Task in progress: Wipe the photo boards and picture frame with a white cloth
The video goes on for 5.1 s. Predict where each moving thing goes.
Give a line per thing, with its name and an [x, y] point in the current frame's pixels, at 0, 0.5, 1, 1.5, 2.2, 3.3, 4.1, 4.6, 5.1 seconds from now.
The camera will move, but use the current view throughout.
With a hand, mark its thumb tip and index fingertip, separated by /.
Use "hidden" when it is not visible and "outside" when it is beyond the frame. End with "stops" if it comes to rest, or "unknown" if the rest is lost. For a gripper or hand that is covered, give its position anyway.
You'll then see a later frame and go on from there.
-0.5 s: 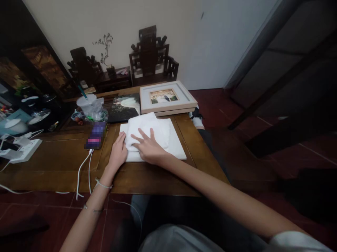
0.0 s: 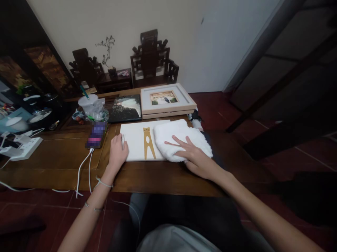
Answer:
white cloth: [181, 140] [179, 139] [154, 144] [220, 153] [204, 122] [182, 156] stops
white photo board with couple portrait: [152, 141] [151, 141] [139, 149] [182, 139] [143, 153] [118, 100] [118, 94] [123, 92] [124, 88]
black photo board with bride in gown: [125, 109] [125, 109] [125, 109] [125, 109] [125, 109] [125, 109] [122, 112] [122, 109] [102, 119]
left hand: [125, 142]/[123, 134] [117, 131]/[117, 126] [93, 132]/[104, 117] [140, 167]/[142, 161] [117, 171]/[119, 160] [130, 127]/[126, 122] [120, 112]/[119, 113] [117, 109]/[116, 111] [105, 126]/[103, 128]
right hand: [191, 164]/[170, 161] [185, 160]/[165, 155] [154, 169]/[146, 172] [204, 129]/[188, 130] [201, 141]/[202, 143] [141, 106]/[127, 103] [146, 104]/[128, 94] [150, 102]/[133, 93] [154, 100]/[134, 88]

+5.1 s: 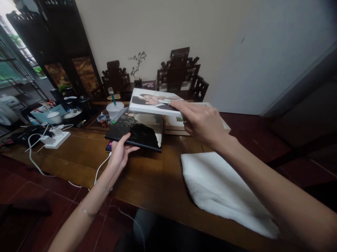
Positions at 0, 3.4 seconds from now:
white photo board with couple portrait: [157, 102] [148, 122]
black photo board with bride in gown: [137, 131] [151, 193]
left hand: [131, 135]/[129, 136] [128, 208]/[120, 198]
right hand: [187, 118]/[168, 104] [164, 135]/[160, 131]

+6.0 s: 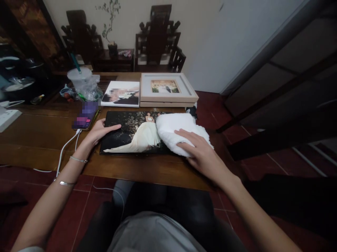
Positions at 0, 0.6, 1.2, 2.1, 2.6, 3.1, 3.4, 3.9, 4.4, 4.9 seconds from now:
white cloth: [181, 132] [182, 135] [174, 121] [166, 110] [171, 125] [172, 113] [179, 145] [169, 110] [177, 143] [167, 116]
left hand: [123, 127]/[118, 123] [122, 129]/[116, 123] [121, 126]/[116, 115] [126, 131]/[126, 120] [125, 130]/[125, 119] [125, 130]/[125, 119] [125, 129]/[125, 119] [124, 130]/[125, 119] [119, 125]/[122, 117] [120, 127]/[122, 119]
right hand: [191, 153]/[173, 147] [190, 156]/[173, 151] [181, 138]/[164, 128] [169, 124]/[154, 116] [185, 143]/[165, 134] [179, 127]/[163, 118] [186, 170]/[164, 162] [175, 123]/[160, 117] [185, 166]/[163, 159] [173, 130]/[156, 123]

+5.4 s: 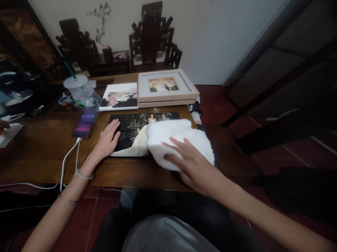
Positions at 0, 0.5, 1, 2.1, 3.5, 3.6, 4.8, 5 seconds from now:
white cloth: [177, 142] [164, 115] [167, 125] [165, 131] [156, 147] [154, 140] [143, 113] [141, 108]
right hand: [183, 167]/[161, 158] [173, 131]/[155, 126] [171, 143]/[152, 135] [168, 153]/[147, 145] [165, 173]/[141, 165] [162, 160]/[141, 154] [142, 124]/[130, 124] [139, 117]/[128, 115]

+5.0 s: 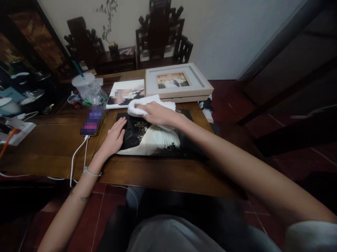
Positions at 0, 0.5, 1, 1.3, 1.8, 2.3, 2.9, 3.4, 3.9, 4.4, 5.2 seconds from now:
white cloth: [149, 106] [156, 156] [148, 117] [139, 136] [173, 121] [130, 110] [184, 123] [185, 140] [183, 110] [191, 152] [189, 131]
left hand: [124, 130]/[129, 120] [125, 130]/[129, 121] [121, 126]/[125, 116] [111, 121]/[118, 111] [129, 132]/[131, 122] stops
right hand: [147, 115]/[135, 113] [159, 184]/[135, 173] [142, 131]/[128, 123] [139, 157]/[123, 156] [175, 140]/[156, 132] [127, 118]/[117, 113] [188, 144]/[168, 136] [199, 165]/[172, 155] [187, 127]/[170, 121] [212, 184]/[182, 174] [194, 156]/[172, 147]

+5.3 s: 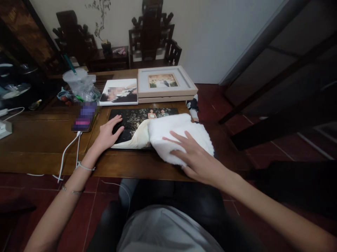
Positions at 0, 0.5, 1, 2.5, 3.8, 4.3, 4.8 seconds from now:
white cloth: [180, 138] [169, 116] [172, 119] [167, 118] [160, 109] [161, 137] [152, 106]
right hand: [186, 163]/[164, 156] [174, 132]/[158, 127] [176, 138]/[159, 133] [176, 131]/[160, 128] [161, 125]/[145, 119] [164, 162]/[148, 157] [149, 119]/[138, 114]

